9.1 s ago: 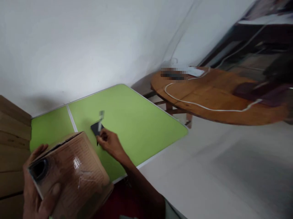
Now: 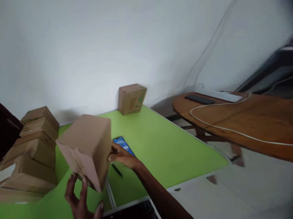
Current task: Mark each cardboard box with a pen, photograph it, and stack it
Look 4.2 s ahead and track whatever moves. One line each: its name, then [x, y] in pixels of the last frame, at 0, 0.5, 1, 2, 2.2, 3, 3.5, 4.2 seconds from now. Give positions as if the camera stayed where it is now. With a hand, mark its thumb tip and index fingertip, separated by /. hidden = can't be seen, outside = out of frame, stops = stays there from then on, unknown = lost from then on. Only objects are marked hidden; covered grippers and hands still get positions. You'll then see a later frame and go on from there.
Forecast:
black and clear pen: [116, 169] [116, 169] [116, 169] [116, 169] [112, 159] [98, 145] [103, 146] [110, 142]
plain cube-shaped cardboard box: [87, 149] [84, 146] [80, 150] [82, 161] [81, 163] [90, 169] [90, 167] [84, 165]
left hand: [98, 196]/[82, 178] [93, 170]/[70, 151] [68, 151]/[65, 138] [71, 147]/[69, 144] [70, 148]/[69, 144] [81, 158]/[73, 143] [82, 159]/[72, 143] [75, 159]/[66, 144]
right hand: [104, 160]/[98, 150] [112, 137]/[97, 139] [94, 164]/[99, 154] [101, 142]/[104, 140] [114, 166]/[114, 163] [88, 150]/[87, 149] [86, 153]/[90, 155] [112, 150]/[112, 153]

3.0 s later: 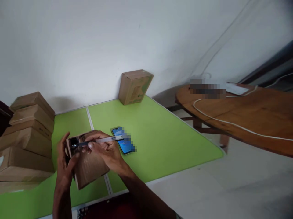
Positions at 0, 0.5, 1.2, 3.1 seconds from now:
black and clear pen: [100, 141] [104, 141] [109, 133] [110, 150]
smartphone with blue wallpaper: [124, 141] [124, 141] [124, 141] [78, 165]
plain cube-shaped cardboard box: [88, 161] [87, 159] [81, 156] [91, 149]
left hand: [78, 150]/[69, 134] [79, 151]/[68, 134] [71, 151]/[61, 135] [70, 158]/[67, 144]
right hand: [86, 144]/[85, 142] [84, 146]/[88, 147] [110, 140]/[110, 142] [73, 194]/[74, 157]

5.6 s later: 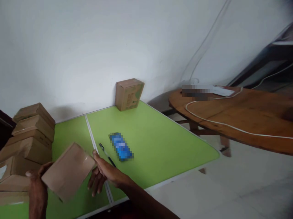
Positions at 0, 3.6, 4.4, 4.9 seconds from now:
plain cube-shaped cardboard box: [69, 172] [137, 102] stops
long cardboard box with white label: [16, 178] [78, 153] [91, 168] [95, 172]
left hand: [38, 168]/[49, 165] [78, 169]/[58, 154] [87, 165]/[83, 155] [78, 150]/[73, 141]
right hand: [92, 148]/[82, 174] [108, 143]/[89, 152] [89, 146]/[89, 135] [80, 153]/[82, 142]

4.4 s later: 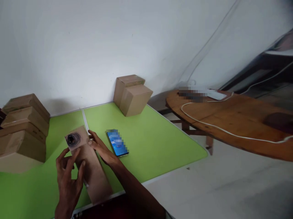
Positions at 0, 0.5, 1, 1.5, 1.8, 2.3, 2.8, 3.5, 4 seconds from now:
black and clear pen: [100, 140] [100, 140] [100, 140] [100, 140] [100, 140] [103, 149] [97, 151] [111, 127] [97, 149]
long cardboard box with white label: [88, 165] [90, 170] [90, 170] [85, 173] [84, 174] [85, 176] [90, 179] [87, 179] [82, 173]
left hand: [82, 162]/[79, 151] [74, 146]/[69, 137] [79, 152]/[65, 136] [76, 155]/[62, 139] [74, 158]/[60, 141] [75, 159]/[60, 142] [81, 160]/[66, 142] [77, 161]/[63, 143] [74, 156]/[60, 141]
right hand: [86, 142]/[85, 130] [76, 149]/[78, 137] [82, 139]/[81, 138] [113, 149]/[120, 141] [113, 150]/[120, 142] [104, 153]/[103, 153] [84, 156]/[82, 154] [99, 126]/[96, 129] [98, 154]/[99, 152]

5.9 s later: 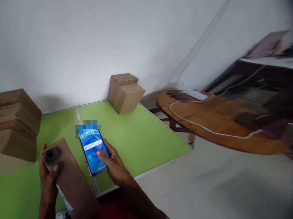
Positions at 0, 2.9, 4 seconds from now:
smartphone with blue wallpaper: [94, 151] [101, 139] [101, 139]
long cardboard box with white label: [71, 179] [141, 105] [135, 103]
small taped cardboard box: [16, 151] hidden [7, 156]
left hand: [58, 161]/[46, 145] [136, 114]/[133, 111] outside
right hand: [94, 150]/[91, 145] [129, 123]/[139, 118] [48, 170]/[53, 147]

